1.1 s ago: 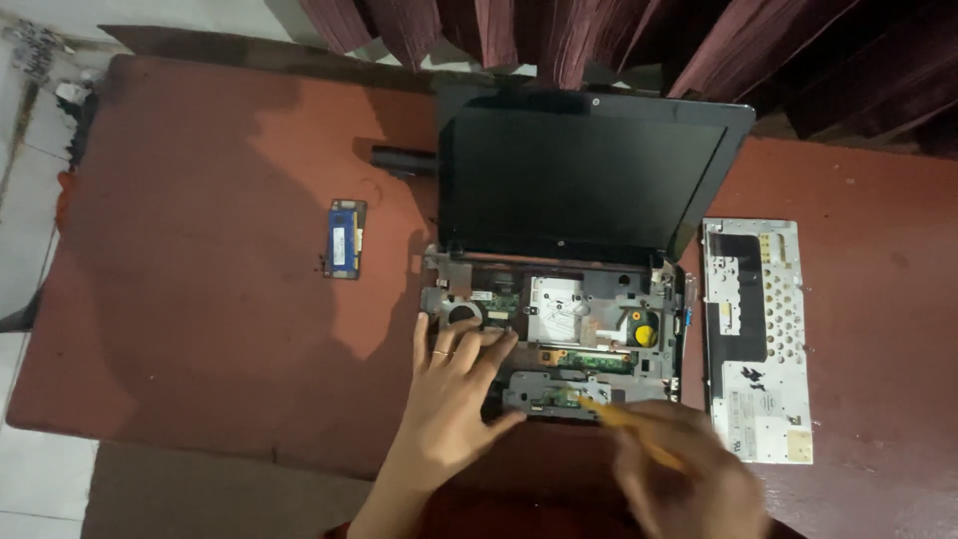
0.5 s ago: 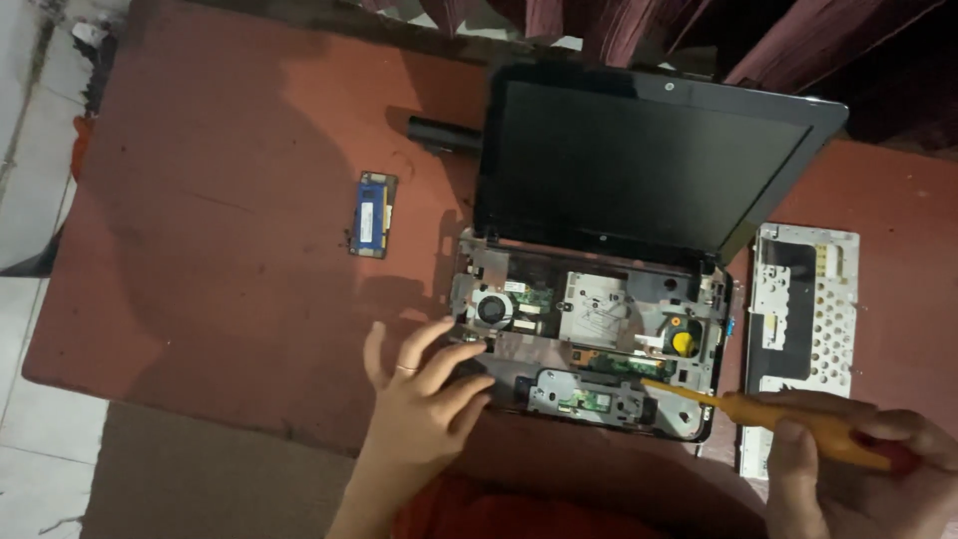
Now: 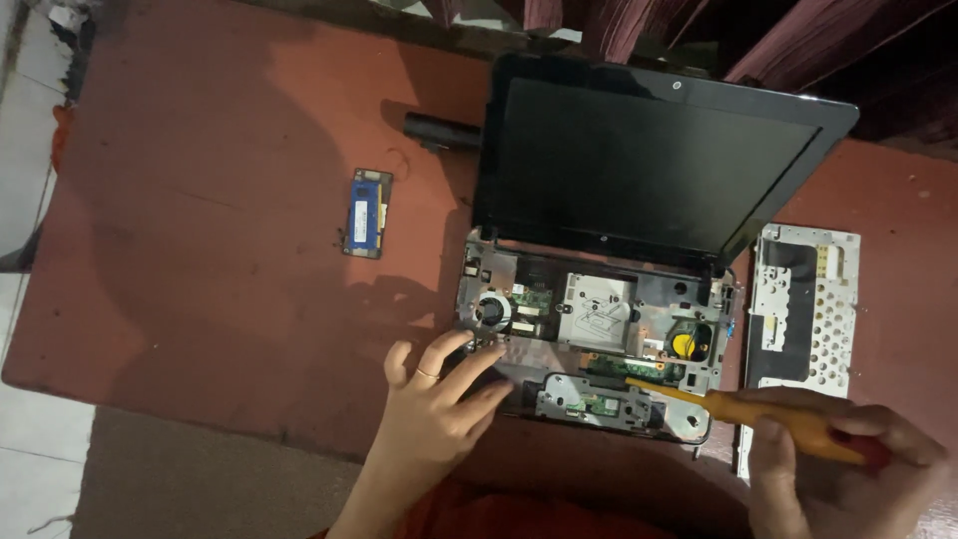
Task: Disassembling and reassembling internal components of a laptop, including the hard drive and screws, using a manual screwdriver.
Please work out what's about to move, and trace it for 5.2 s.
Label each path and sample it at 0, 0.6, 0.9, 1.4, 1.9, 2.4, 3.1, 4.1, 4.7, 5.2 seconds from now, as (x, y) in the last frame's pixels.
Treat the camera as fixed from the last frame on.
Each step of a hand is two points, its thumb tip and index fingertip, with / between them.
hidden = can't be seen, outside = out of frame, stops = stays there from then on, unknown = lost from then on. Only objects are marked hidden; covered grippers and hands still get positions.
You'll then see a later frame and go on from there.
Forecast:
yellow screwdriver with red cap: (763, 418) (737, 469) (740, 492) (736, 510) (793, 473) (729, 449) (692, 425) (718, 442) stops
tiny screw: hidden (554, 423) (592, 442) (608, 436) (677, 406) (648, 394) hidden hidden hidden hidden
left hand: (499, 388)/(500, 397) (537, 408)/(549, 418) (580, 428)/(590, 432) (601, 426)/(614, 425) (636, 434)/(635, 370) (620, 432)/(617, 379) (644, 463)/(645, 360) (678, 447)/(744, 400) (706, 476)/(741, 402) (693, 450)/(742, 381)
right hand: (772, 422)/(850, 419) (808, 534)/(744, 450) (870, 516)/(756, 475) outside/(743, 493) (785, 489)/(778, 475) (713, 463)/(767, 481) (649, 436)/(746, 437) (736, 471)/(730, 443) (687, 456)/(762, 456) (741, 475)/(721, 432)

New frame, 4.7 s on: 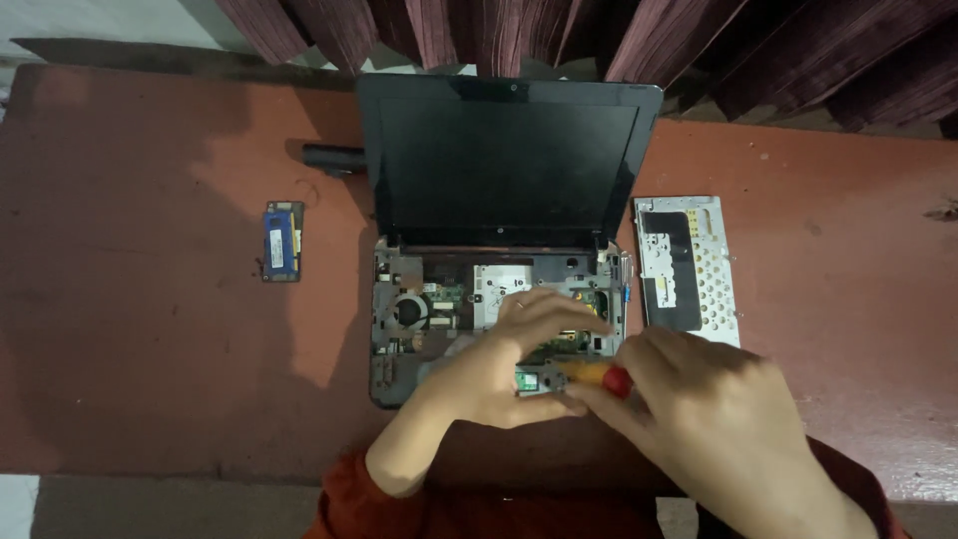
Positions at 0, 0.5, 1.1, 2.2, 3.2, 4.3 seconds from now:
yellow screwdriver with red cap: (597, 374) (589, 372) hidden (704, 353) (656, 335) (613, 428)
left hand: (588, 409)/(605, 338) (578, 390)/(608, 321) (591, 393)/(580, 347) (419, 402)/(420, 386) (420, 382)/(421, 391) (452, 403)/(449, 415)
right hand: (572, 395)/(631, 381) (611, 398)/(586, 362) (590, 416)/(556, 345) (746, 362)/(727, 347) (676, 351)/(699, 329) (652, 434)/(690, 421)

